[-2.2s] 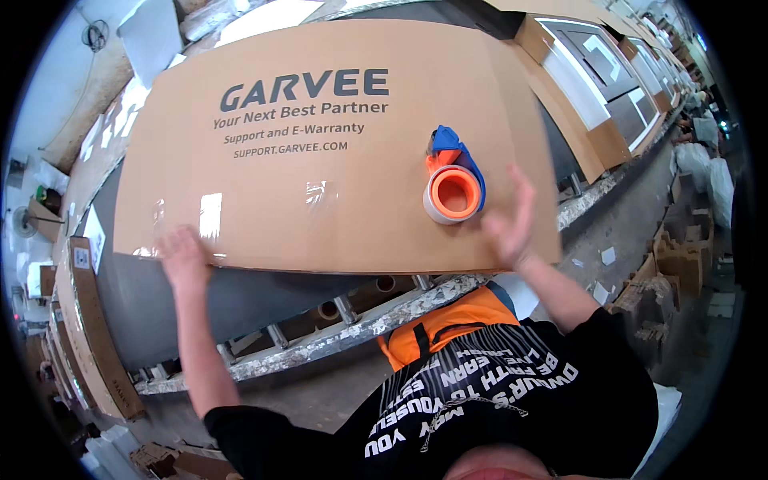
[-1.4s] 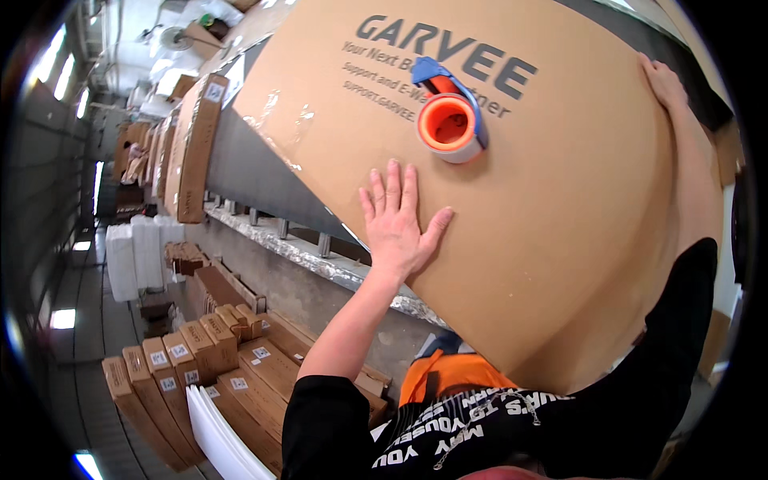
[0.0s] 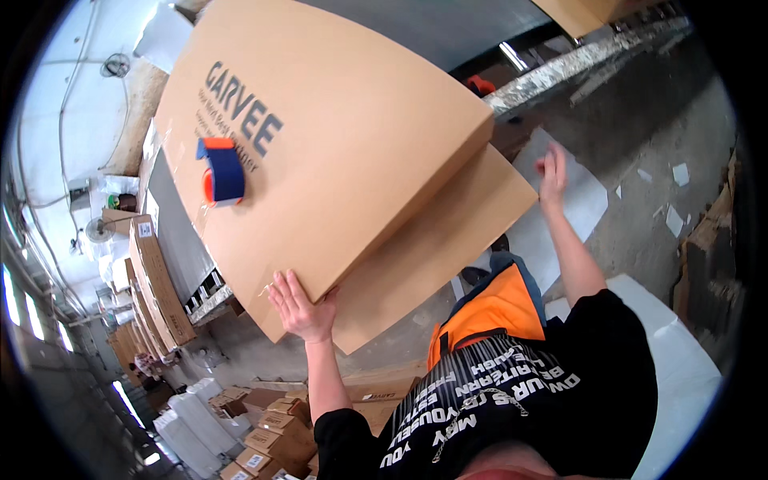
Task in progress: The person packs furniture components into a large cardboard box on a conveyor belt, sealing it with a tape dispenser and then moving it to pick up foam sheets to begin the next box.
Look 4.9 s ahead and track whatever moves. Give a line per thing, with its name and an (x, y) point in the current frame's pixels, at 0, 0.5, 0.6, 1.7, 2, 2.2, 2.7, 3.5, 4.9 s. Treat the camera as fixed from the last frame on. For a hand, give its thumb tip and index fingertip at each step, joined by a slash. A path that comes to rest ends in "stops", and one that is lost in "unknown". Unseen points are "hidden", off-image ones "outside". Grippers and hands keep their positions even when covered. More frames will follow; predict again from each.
large GARVEE cardboard box: (318, 162) (304, 151) (306, 153) (302, 146) stops
orange and blue tape dispenser: (222, 172) (222, 172) (222, 172) (463, 166) (500, 174) (468, 204) (251, 300) (453, 262) (308, 353)
left hand: (334, 287)/(287, 275) (388, 240)/(353, 188) (391, 232)/(359, 181) (437, 176)/(393, 118) (430, 175)/(448, 102) (424, 168)/(429, 92) (311, 307)/(276, 285) (301, 315)/(268, 296) (353, 281)/(356, 263)
right hand: (540, 155)/(538, 144) (492, 125)/(492, 111) (499, 113)/(510, 100) (486, 157)/(489, 137) (482, 197)/(477, 179) (479, 227)/(475, 205) (313, 278)/(289, 253) (466, 258)/(466, 210) (316, 352)/(327, 329)

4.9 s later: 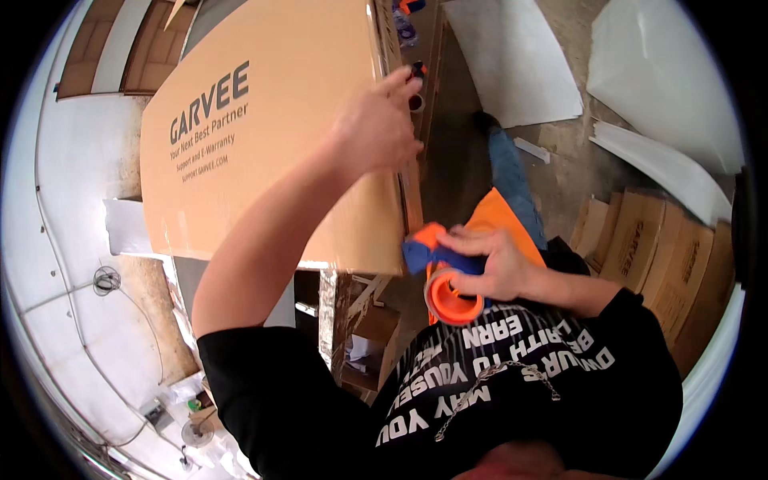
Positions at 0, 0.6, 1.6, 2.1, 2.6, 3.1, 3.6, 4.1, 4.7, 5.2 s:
large GARVEE cardboard box: (276, 138) (276, 138) (276, 138) (276, 138) (285, 116) (260, 57) (260, 57) (260, 57) (260, 57) (236, 132)
orange and blue tape dispenser: (444, 274) (412, 296) (429, 251) (454, 284) (496, 73) (429, 50) (476, 67) (412, 33) (493, 183) outside
left hand: (409, 150)/(397, 141) (413, 253)/(431, 194) (413, 262)/(401, 193) (416, 287)/(431, 231) outside outside (386, 2)/outside (380, 9)/outside (389, 14)/(370, 14) (383, 208)/(369, 230)
right hand: (456, 282)/(440, 237) (424, 319)/(405, 293) (454, 260)/(440, 218) (480, 295)/(450, 266) (506, 41)/(497, 28) outside/(391, 0) outside/(446, 13) outside (492, 85)/(433, 104) outside

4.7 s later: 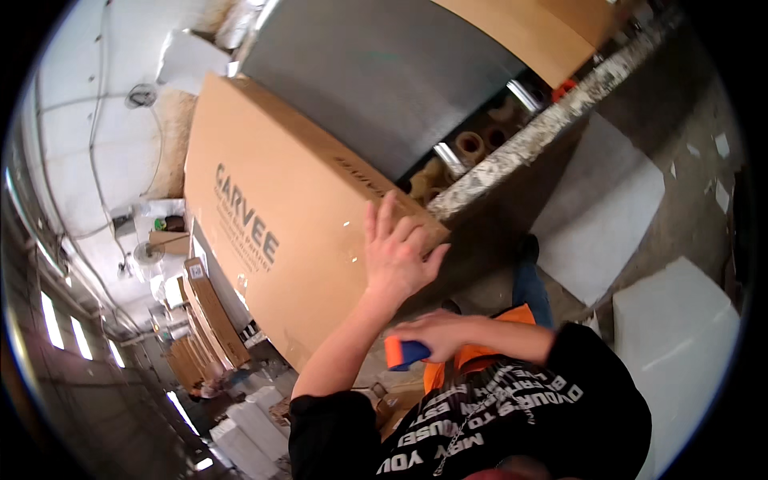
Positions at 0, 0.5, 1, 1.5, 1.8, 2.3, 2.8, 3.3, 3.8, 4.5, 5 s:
large GARVEE cardboard box: (294, 222) (261, 252) (283, 211) (247, 214) (269, 190) (246, 211) (259, 235) (266, 240) (269, 245) (275, 284) (273, 289)
orange and blue tape dispenser: (410, 352) (410, 214) (345, 355) (245, 237) (237, 291) stops
left hand: (441, 248)/(428, 231) (331, 332)/(318, 332) (242, 309)/(232, 313) (256, 317)/(261, 317) (258, 286)/(261, 307) (261, 296)/(260, 311) (228, 292)/(232, 291) (295, 315)/(276, 312) (303, 332)/(279, 319) (298, 348)/(274, 340) (299, 363)/(275, 347)
right hand: (430, 359)/(389, 336) (450, 207)/(424, 173) (330, 378)/(320, 345) (241, 247)/(231, 224) (268, 124)/(280, 74) (293, 102)/(296, 109) (316, 279)/(339, 252) (283, 129)/(314, 105) (310, 157)/(333, 134) (402, 318)/(399, 313) (346, 337)/(357, 320)

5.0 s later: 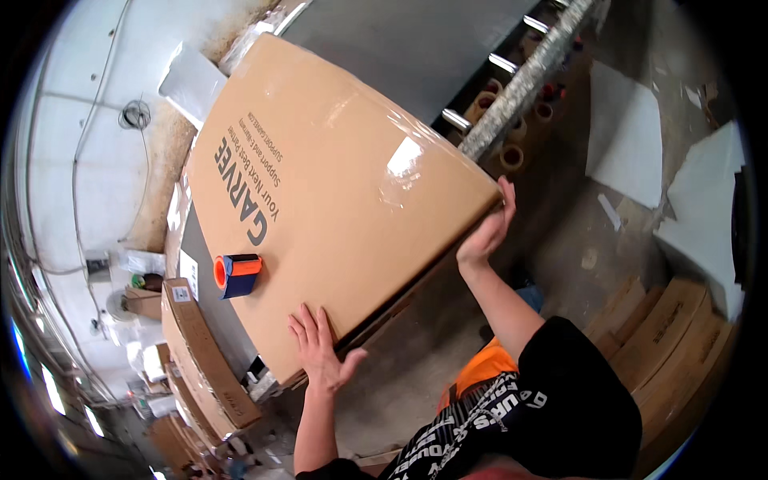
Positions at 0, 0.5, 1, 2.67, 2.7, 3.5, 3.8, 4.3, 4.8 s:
large GARVEE cardboard box: (330, 198) (300, 182) (307, 178) stops
orange and blue tape dispenser: (236, 275) (236, 275) (273, 209) (466, 107) (484, 117) (487, 278) (271, 283) (413, 298) (483, 44)
left hand: (363, 345)/(321, 310) (399, 222)/(353, 182) (410, 204)/(379, 167) (426, 166)/(385, 122) (424, 166)/(384, 122) (360, 313)/(322, 278) (351, 320)/(308, 302) (332, 335)/(296, 320) (325, 356)/(292, 339)
right hand: (493, 214)/(503, 184) (462, 88)/(477, 67) (286, 215)/(283, 212) (460, 107)/(457, 95) (478, 117)/(477, 104) (495, 273)/(480, 242) (284, 281)/(283, 262) (404, 328)/(402, 319) (491, 45)/(480, 47)

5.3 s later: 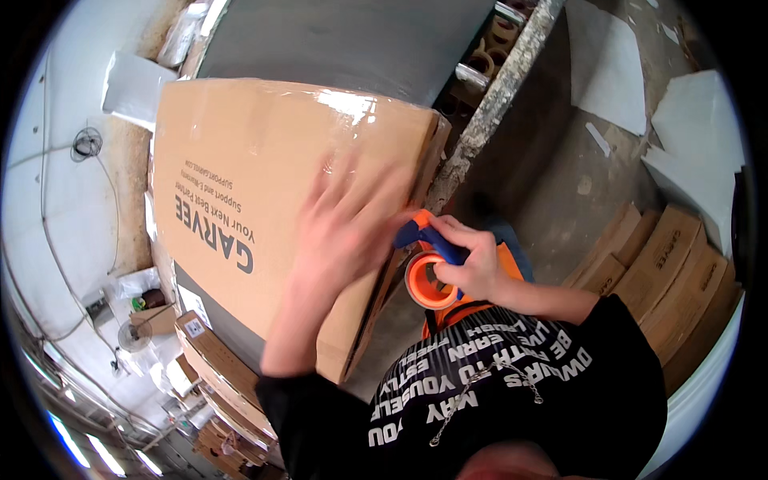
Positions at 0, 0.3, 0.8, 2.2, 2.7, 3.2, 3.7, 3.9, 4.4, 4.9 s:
large GARVEE cardboard box: (282, 198) (282, 198) (282, 198) (282, 198) (282, 198) (283, 209) (275, 169) (275, 169) (275, 169) (265, 133)
orange and blue tape dispenser: (428, 262) (415, 271) (364, 395) (415, 335) (322, 369) (526, 242) (400, 42) (505, 173) (418, 51) (435, 266)
left hand: (420, 225)/(411, 190) (425, 164)/(419, 150) (377, 339)/(373, 322) (353, 353)/(358, 352) (349, 355)/(357, 343) (404, 219)/(338, 164) (437, 138)/(360, 86) (424, 150)/(347, 108) (424, 155)/(358, 106) (426, 151)/(359, 119)
right hand: (440, 264)/(430, 218) (428, 288)/(416, 240) (368, 400)/(368, 377) (408, 347)/(409, 320) (331, 378)/(316, 368) (531, 250)/(536, 217) (407, 33)/(378, 38) (515, 174)/(474, 170) (420, 44)/(385, 45) (462, 257)/(435, 266)

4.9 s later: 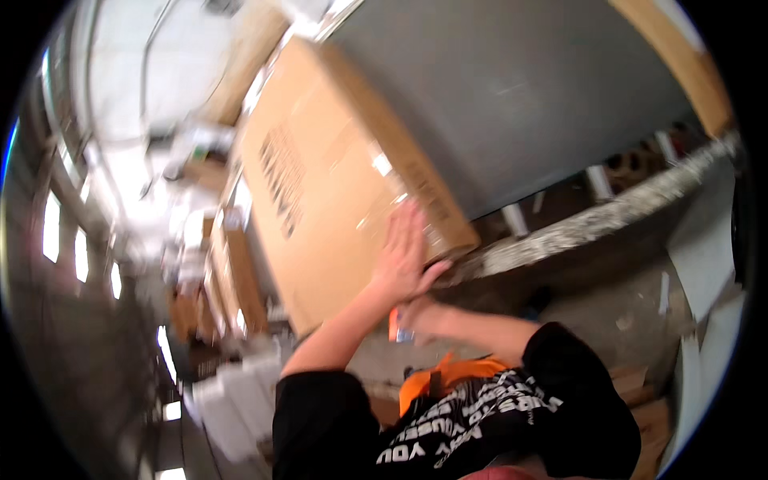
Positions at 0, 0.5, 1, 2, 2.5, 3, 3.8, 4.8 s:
large GARVEE cardboard box: (342, 186) (337, 211) (362, 2) hidden hidden hidden hidden hidden
orange and blue tape dispenser: (406, 324) (681, 361) (673, 378) hidden hidden hidden hidden hidden
left hand: (448, 264)/(419, 211) (426, 240)/(405, 208) unknown
right hand: (425, 334)/(406, 324) (679, 369)/(699, 354) (674, 385)/(683, 380) unknown

